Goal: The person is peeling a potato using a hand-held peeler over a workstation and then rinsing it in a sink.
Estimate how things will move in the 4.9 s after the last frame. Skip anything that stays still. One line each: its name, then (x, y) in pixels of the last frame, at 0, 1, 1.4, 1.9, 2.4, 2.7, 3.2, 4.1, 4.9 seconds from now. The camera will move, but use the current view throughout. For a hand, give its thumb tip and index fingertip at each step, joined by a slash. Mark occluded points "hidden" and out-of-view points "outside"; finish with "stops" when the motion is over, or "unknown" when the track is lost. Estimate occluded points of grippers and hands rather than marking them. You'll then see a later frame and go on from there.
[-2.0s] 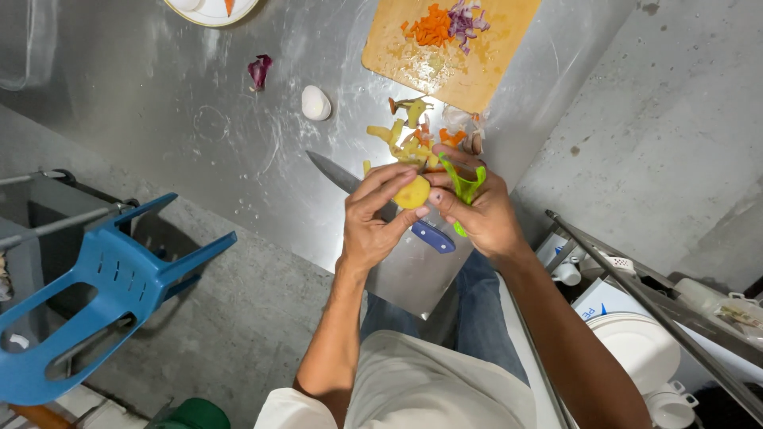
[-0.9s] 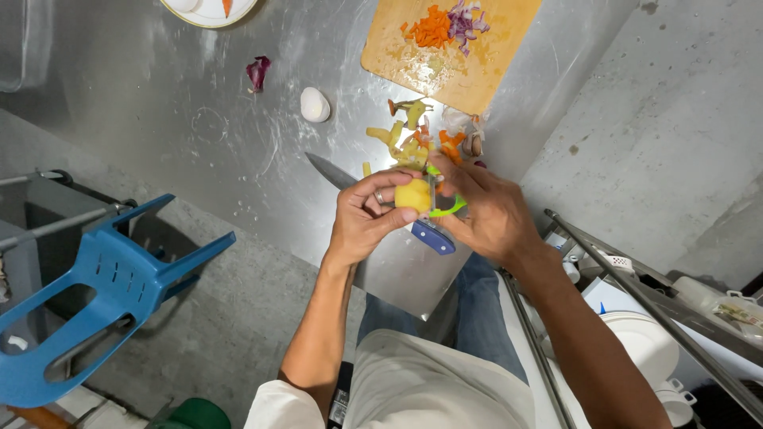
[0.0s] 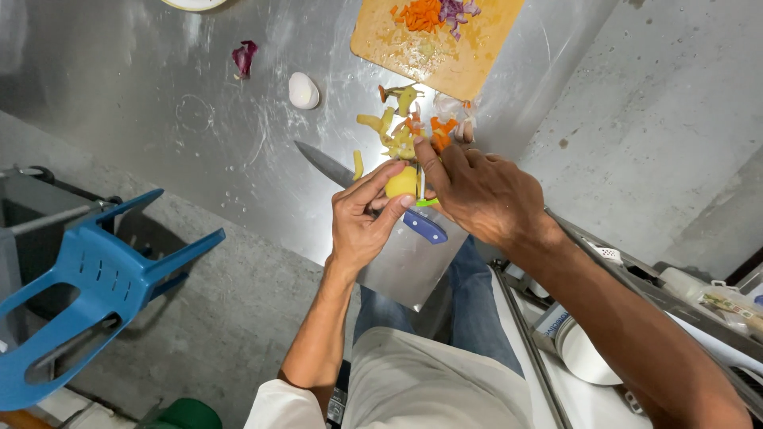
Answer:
small yellow potato: (402, 184) (396, 179) (392, 186) (396, 180) (385, 173) (387, 174) (391, 178) (378, 180) (346, 166)
lime green vegetable peeler: (427, 193) (441, 184) (420, 190) (424, 192) (426, 176) (426, 163) (411, 179) (445, 161) (400, 201)
left hand: (409, 197)/(401, 164) (388, 192)/(384, 160) (390, 201)/(388, 163) (390, 192)/(387, 166) (378, 182)/(369, 162) (386, 179)/(379, 155) (389, 185)/(382, 160) (363, 190)/(359, 144) (340, 169)/(334, 127)
right hand: (431, 201)/(423, 140) (413, 197)/(445, 130) (407, 211)/(419, 134) (426, 190)/(432, 139) (404, 195)/(427, 130) (397, 195)/(409, 121) (403, 209)/(389, 133) (421, 185)/(448, 120) (408, 205)/(429, 149)

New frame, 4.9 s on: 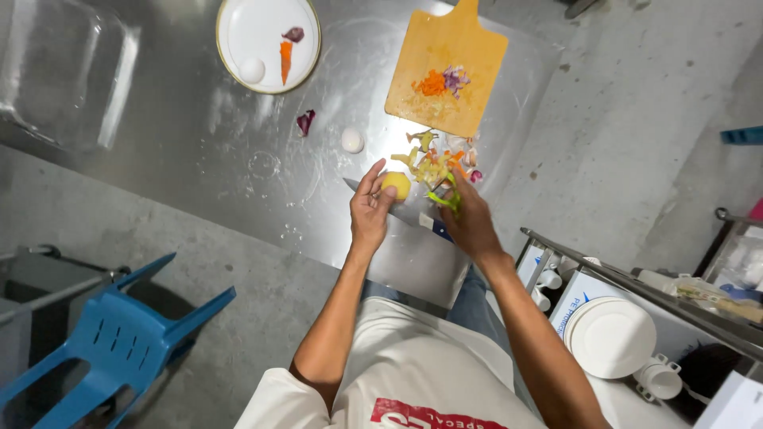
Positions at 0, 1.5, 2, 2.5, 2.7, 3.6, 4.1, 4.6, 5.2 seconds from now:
small yellow potato: (396, 185) (299, 420) outside outside outside outside outside outside outside
lime green vegetable peeler: (448, 195) outside hidden hidden hidden hidden hidden hidden hidden
left hand: (393, 186)/(384, 159) (278, 428)/(284, 419) outside outside outside outside outside outside outside
right hand: (442, 210)/(454, 166) outside (313, 335)/(299, 328) (155, 366)/(149, 363) outside outside outside outside outside

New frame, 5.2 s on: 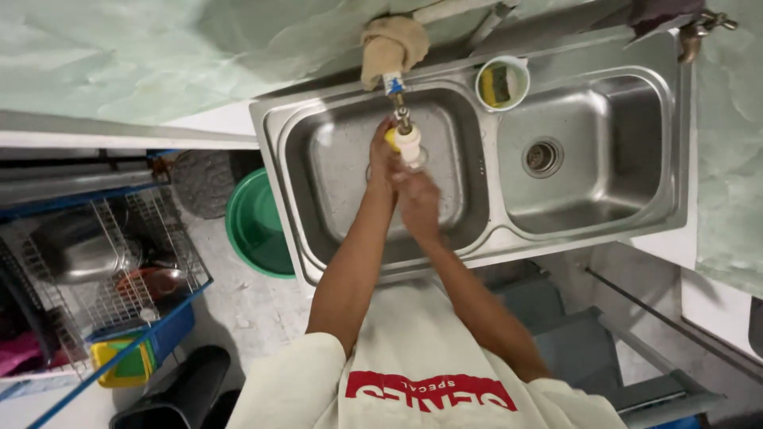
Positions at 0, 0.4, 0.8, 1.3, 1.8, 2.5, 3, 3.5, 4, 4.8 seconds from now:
small yellow potato: (392, 139) (397, 150) (401, 159) hidden hidden hidden (407, 152) (378, 178) (343, 211) (351, 258)
left hand: (390, 121)/(405, 123) (402, 144)/(410, 127) (399, 133)/(405, 122) (384, 137)/(400, 127) (406, 137)/(415, 128) (400, 138)/(416, 131) (403, 136)/(417, 133) (364, 170)/(382, 155) (322, 211)/(339, 192) (344, 267)/(341, 259)
right hand: (400, 172)/(400, 160) (396, 147)/(396, 135) (433, 170)/(428, 163) (390, 157)/(391, 138) (400, 146)/(403, 134) (414, 151)/(408, 145) (446, 152)/(439, 131) (390, 150)/(394, 127) (424, 126)/(398, 115) (418, 233)/(403, 224)

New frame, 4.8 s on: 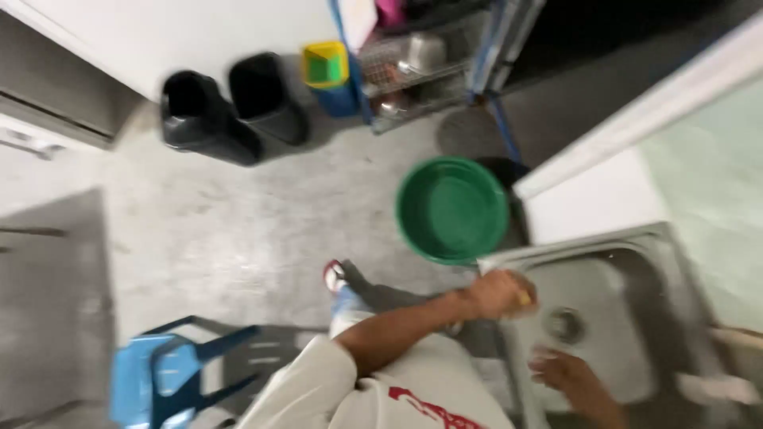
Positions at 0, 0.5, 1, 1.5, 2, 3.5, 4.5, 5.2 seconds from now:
small yellow potato: (523, 298) (101, 281) (79, 336) (7, 322) outside outside outside outside
left hand: (514, 290)/(519, 287) (111, 270)/(109, 276) (76, 324)/(84, 326) outside/(3, 321) outside outside outside outside
right hand: (546, 363)/(545, 344) (399, 226)/(398, 218) (264, 174)/(267, 169) outside outside outside outside outside

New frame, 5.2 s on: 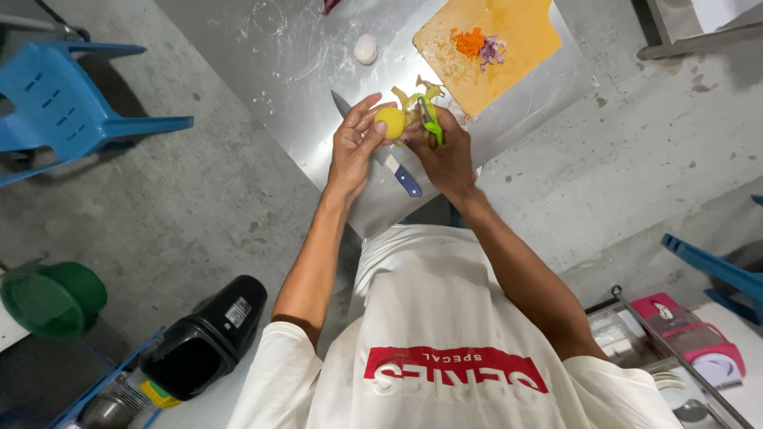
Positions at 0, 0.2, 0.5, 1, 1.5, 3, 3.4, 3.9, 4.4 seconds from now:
small yellow potato: (389, 123) (381, 121) (383, 129) (388, 133) (389, 134) (371, 134) (374, 140) (377, 145) (376, 134)
lime green vegetable peeler: (430, 122) (424, 120) (424, 144) (423, 145) (426, 143) (427, 136) (412, 146) (420, 127) (443, 121)
left hand: (382, 123)/(383, 99) (367, 126)/(375, 102) (375, 137)/(374, 106) (391, 145)/(386, 113) (390, 143)/(386, 112) (372, 145)/(371, 112) (372, 146)/(380, 122) (376, 148)/(383, 128) (372, 145)/(374, 114)
right hand: (406, 136)/(417, 110) (421, 139)/(430, 101) (411, 168)/(428, 115) (413, 169)/(419, 115) (416, 168)/(423, 112) (422, 162)/(425, 115) (415, 171)/(413, 126) (420, 154)/(424, 114) (437, 129)/(434, 109)

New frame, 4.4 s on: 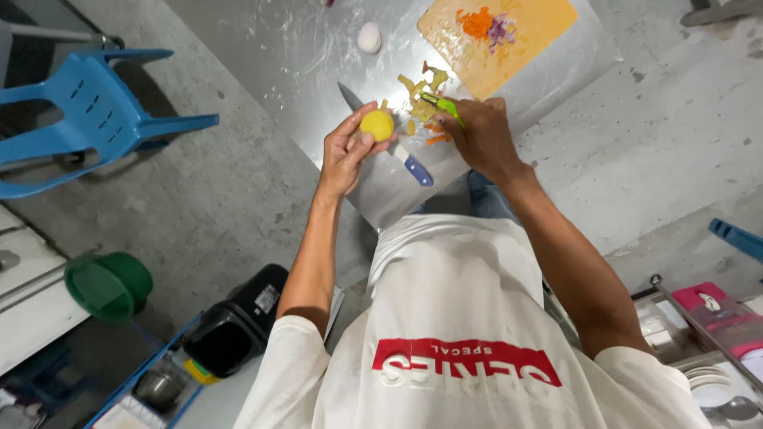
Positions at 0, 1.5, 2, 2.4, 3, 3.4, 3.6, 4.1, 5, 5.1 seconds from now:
lime green vegetable peeler: (445, 107) (424, 123) (430, 110) (421, 124) (413, 131) (403, 136) (401, 137) (401, 137) (431, 103) (430, 105)
left hand: (373, 137)/(375, 105) (362, 133)/(360, 109) (349, 125)/(355, 106) (348, 123)/(361, 97) (348, 128)/(360, 97) (360, 135)/(365, 108) (373, 140)/(375, 112) (378, 140)/(380, 115) (375, 134)/(371, 109) (372, 133)/(368, 109)
right hand: (438, 117)/(435, 96) (415, 146)/(432, 98) (438, 117)/(431, 103) (408, 147)/(425, 100) (393, 151)/(410, 99) (393, 161)/(412, 104) (390, 163)/(406, 105) (392, 161)/(404, 105) (394, 126)/(419, 76) (395, 128)/(418, 79)

